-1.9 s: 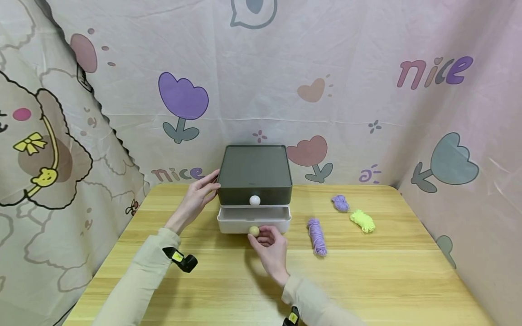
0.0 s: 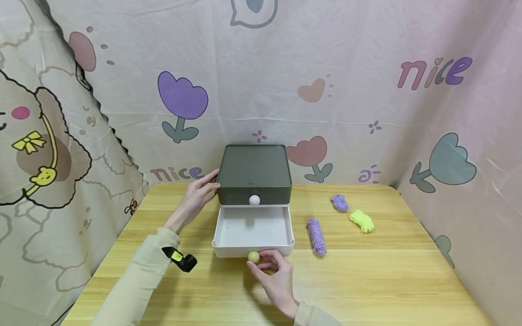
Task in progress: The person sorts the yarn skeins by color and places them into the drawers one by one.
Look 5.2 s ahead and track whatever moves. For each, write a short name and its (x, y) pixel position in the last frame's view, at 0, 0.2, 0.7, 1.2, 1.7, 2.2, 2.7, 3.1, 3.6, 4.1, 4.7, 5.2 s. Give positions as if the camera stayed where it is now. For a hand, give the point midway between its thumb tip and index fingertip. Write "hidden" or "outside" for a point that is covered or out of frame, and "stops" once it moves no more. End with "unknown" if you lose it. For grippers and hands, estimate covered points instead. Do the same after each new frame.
long purple yarn skein: (316, 236) (316, 236) (316, 236) (316, 236) (316, 236) (316, 236) (316, 236) (316, 235) (317, 234) (318, 234) (318, 233) (317, 226)
right hand: (247, 264) (247, 264) (250, 264) (268, 263) (298, 253) (311, 243) (313, 242) (312, 238) (313, 239) (315, 239) (317, 239) (315, 232)

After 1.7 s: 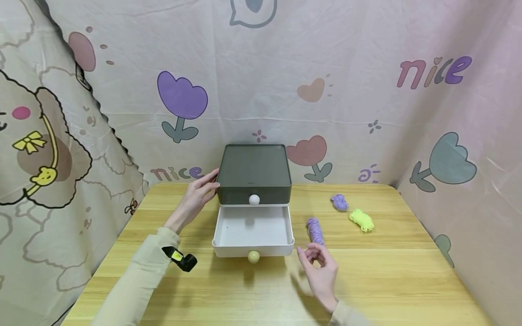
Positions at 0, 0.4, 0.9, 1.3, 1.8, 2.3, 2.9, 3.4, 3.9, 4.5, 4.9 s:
long purple yarn skein: (316, 234) (316, 234) (316, 234) (316, 234) (316, 233) (317, 233) (318, 233) (317, 225) (311, 221) (294, 220) (275, 223)
right hand: (298, 253) (311, 243) (312, 242) (312, 238) (313, 238) (315, 239) (317, 238) (315, 231) (307, 226) (288, 226) (270, 229)

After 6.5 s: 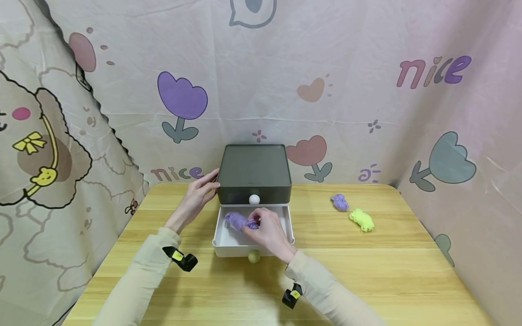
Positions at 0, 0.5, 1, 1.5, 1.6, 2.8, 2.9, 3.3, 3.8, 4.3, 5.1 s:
right hand: (241, 229) (244, 227) (257, 223) (277, 220) (286, 218) (336, 207) (337, 206) (340, 202) (339, 202) (338, 203) (332, 202)

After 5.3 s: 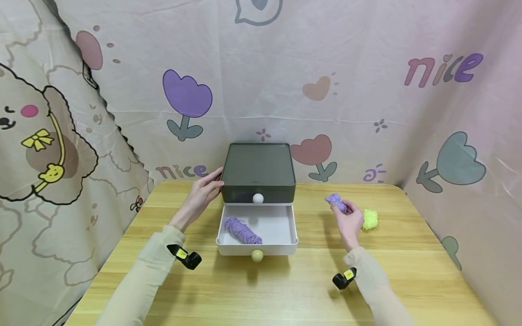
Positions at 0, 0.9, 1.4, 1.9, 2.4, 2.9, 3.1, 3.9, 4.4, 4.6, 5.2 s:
small purple yarn skein: (336, 203) (315, 209) (297, 212) (284, 213) (281, 215) (266, 232) stops
right hand: (334, 203) (312, 211) (292, 215) (279, 216) (277, 215) (281, 216) (284, 221) (278, 255) (258, 267) (254, 267) (251, 263)

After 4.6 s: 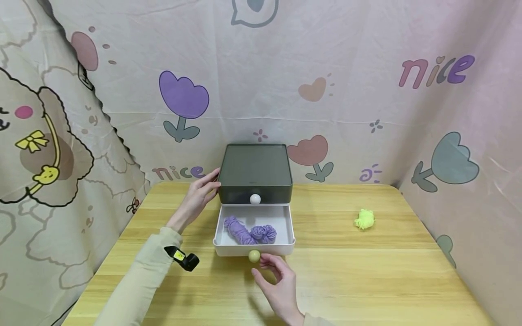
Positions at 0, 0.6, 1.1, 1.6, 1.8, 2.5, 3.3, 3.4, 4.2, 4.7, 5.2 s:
white drawer with yellow knob: (254, 233) (254, 233) (254, 230) (254, 225) (255, 222) (255, 214) stops
right hand: (251, 268) (249, 264) (249, 257) (248, 244) (248, 239) (250, 225) (250, 221) (250, 221) (253, 231) stops

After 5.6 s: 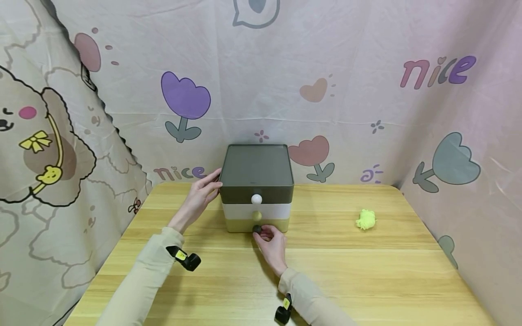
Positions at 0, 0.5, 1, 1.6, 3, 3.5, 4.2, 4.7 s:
olive-yellow drawer with dark knob: (255, 225) (256, 226) (256, 226) (256, 225) (256, 230) (256, 236) (256, 243) (256, 244)
right hand: (251, 234) (251, 234) (251, 233) (251, 233) (249, 240) (249, 253) (249, 270) (249, 270)

